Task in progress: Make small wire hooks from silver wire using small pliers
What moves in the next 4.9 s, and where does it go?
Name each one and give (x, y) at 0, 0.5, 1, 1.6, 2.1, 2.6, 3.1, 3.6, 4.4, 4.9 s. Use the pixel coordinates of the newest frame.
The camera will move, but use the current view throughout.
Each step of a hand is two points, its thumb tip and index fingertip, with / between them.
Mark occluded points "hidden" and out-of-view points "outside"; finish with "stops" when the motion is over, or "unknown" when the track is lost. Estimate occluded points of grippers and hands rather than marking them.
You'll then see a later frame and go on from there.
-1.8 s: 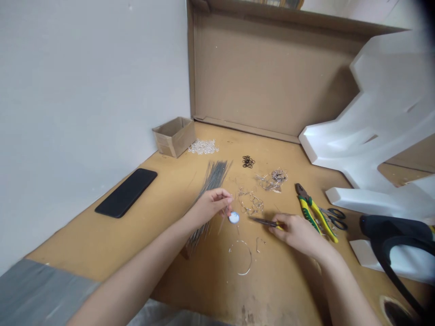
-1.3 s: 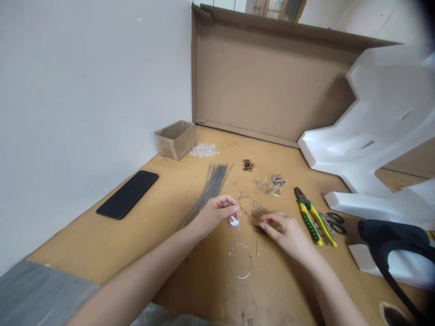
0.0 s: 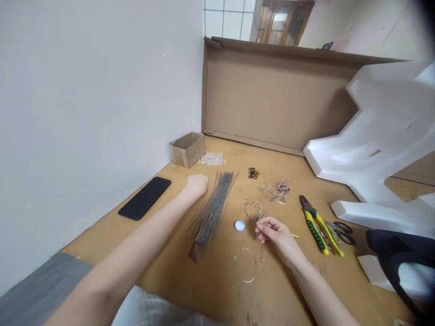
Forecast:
short silver wire piece: (261, 226) (262, 222) (254, 227) (256, 224) (263, 219) (260, 221) (254, 234) (266, 216) stops
left hand: (207, 186)/(205, 184) (222, 194)/(222, 193) (256, 226)/(251, 225) (256, 226)/(252, 226) (258, 235)/(255, 226) (257, 243)/(254, 232) (256, 225)/(255, 226) (249, 220)/(249, 214) (232, 223)/(236, 221) (240, 218)/(241, 221)
right hand: (258, 224)/(258, 227) (259, 225)/(259, 228) (255, 231)/(254, 234) (256, 228)/(255, 232) (260, 224)/(259, 227) (259, 226)/(258, 229) (253, 238)/(253, 239) (263, 227)/(263, 229) stops

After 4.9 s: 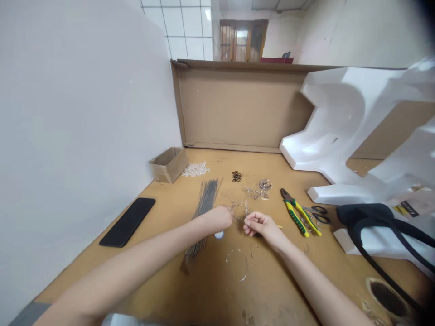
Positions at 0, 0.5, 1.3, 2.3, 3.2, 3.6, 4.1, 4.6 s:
short silver wire piece: (246, 216) (248, 214) (239, 223) (235, 224) (232, 228) (245, 213) (248, 210) (252, 207)
left hand: (227, 221)/(229, 224) (232, 220)/(232, 221) (240, 230)/(236, 229) (237, 226)/(236, 228) (235, 218)/(233, 224) (212, 211)/(213, 215) (206, 219)/(208, 216) (226, 205)/(228, 207)
right hand: (246, 221)/(246, 223) (246, 219)/(247, 221) (239, 225)/(240, 228) (235, 234)/(234, 237) (233, 233)/(233, 236) (244, 218)/(242, 219) (246, 216)/(245, 217) (250, 213)/(247, 214)

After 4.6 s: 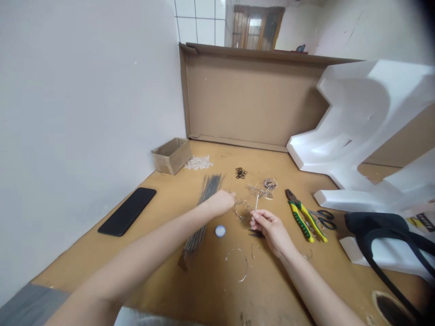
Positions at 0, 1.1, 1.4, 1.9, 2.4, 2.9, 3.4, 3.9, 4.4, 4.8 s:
short silver wire piece: (256, 207) (246, 214) (249, 211) (252, 209) (253, 210) (247, 217) (236, 232) (234, 233) stops
left hand: (228, 203)/(230, 205) (242, 231)/(239, 232) (225, 210)/(224, 212) (214, 200)/(214, 199) (211, 201)/(212, 204) (224, 191)/(222, 192) (229, 192)/(226, 195) (230, 194)/(227, 197) stops
right hand: (254, 214)/(251, 214) (244, 221)/(242, 221) (247, 219)/(244, 219) (249, 217)/(247, 217) (251, 216)/(248, 216) (247, 221)/(244, 221) (236, 237)/(233, 237) (233, 239)/(230, 240) stops

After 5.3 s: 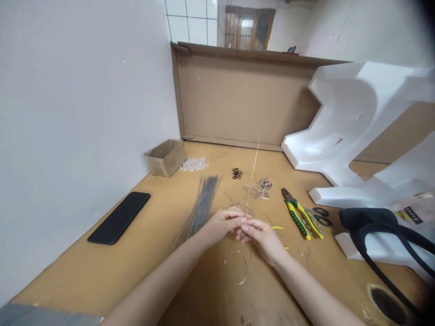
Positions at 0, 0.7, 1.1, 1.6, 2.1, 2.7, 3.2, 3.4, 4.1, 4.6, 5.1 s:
small yellow-handled pliers: (275, 229) (265, 235) (264, 237) (264, 230) (273, 216) (246, 205) (245, 206) (242, 208) stops
short silver wire piece: (243, 220) (233, 216) (231, 216) (229, 218) (231, 215) (230, 210) (234, 213) (234, 214) (234, 212) stops
long silver wire: (251, 184) (240, 174) (232, 184) (230, 184) (237, 174) (237, 171) (243, 189) (242, 193) (244, 191) (242, 191) (240, 193)
left hand: (246, 219)/(249, 222) (238, 215)/(238, 222) (234, 212)/(237, 218) (233, 211)/(235, 217) (234, 214)/(237, 220) (231, 211)/(233, 216) (235, 218)/(233, 227) (235, 219)/(236, 226) (232, 218)/(229, 230) (230, 217)/(227, 228) (227, 217)/(226, 227)
right hand: (243, 227)/(239, 229) (277, 242)/(266, 233) (282, 244)/(263, 226) (276, 237)/(266, 231) (273, 222)/(272, 224) (247, 211)/(245, 213) (249, 214)/(241, 215) (245, 215)/(239, 216) stops

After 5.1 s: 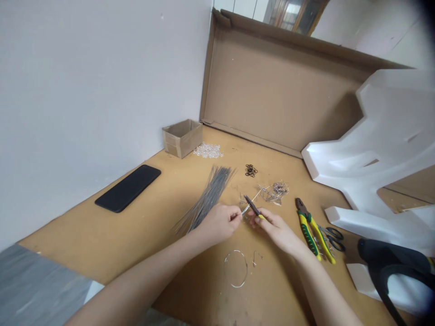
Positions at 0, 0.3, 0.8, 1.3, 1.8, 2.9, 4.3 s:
left hand: (239, 217)/(236, 227) (239, 218)/(236, 227) (239, 218)/(236, 228) (239, 218)/(236, 228) (240, 219)/(237, 229) (244, 214)/(241, 226) (245, 215)/(247, 223)
right hand: (256, 219)/(249, 217) (255, 220)/(249, 219) (254, 220)/(248, 219) (255, 219)/(253, 224) (255, 214)/(258, 228) (249, 215)/(254, 228) (247, 220)/(250, 228)

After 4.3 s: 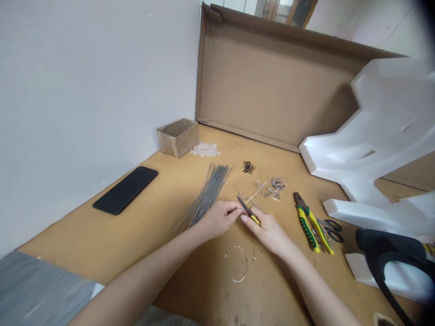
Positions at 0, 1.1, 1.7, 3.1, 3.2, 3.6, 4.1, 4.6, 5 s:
small yellow-handled pliers: (249, 212) (249, 211) (247, 209) (254, 207) (254, 207) (254, 207) (255, 207) (254, 206) (259, 208)
long silver wire: (256, 194) (260, 196) (260, 195) (252, 188) (251, 188) (250, 188) (250, 185) (248, 187) (258, 183)
left hand: (242, 211)/(245, 219) (242, 211)/(241, 221) (243, 212)/(242, 222) (239, 204)/(243, 207) (239, 204)/(243, 206) (241, 202)/(243, 204) (241, 201)/(243, 204) (241, 201)/(244, 208) (242, 205)/(244, 212)
right hand: (244, 216)/(248, 224) (246, 214)/(248, 224) (247, 211)/(251, 225) (257, 211)/(262, 227) (257, 211)/(262, 227) (256, 211)/(261, 224) (258, 210)/(259, 226) (256, 211)/(257, 223) (255, 213)/(255, 207)

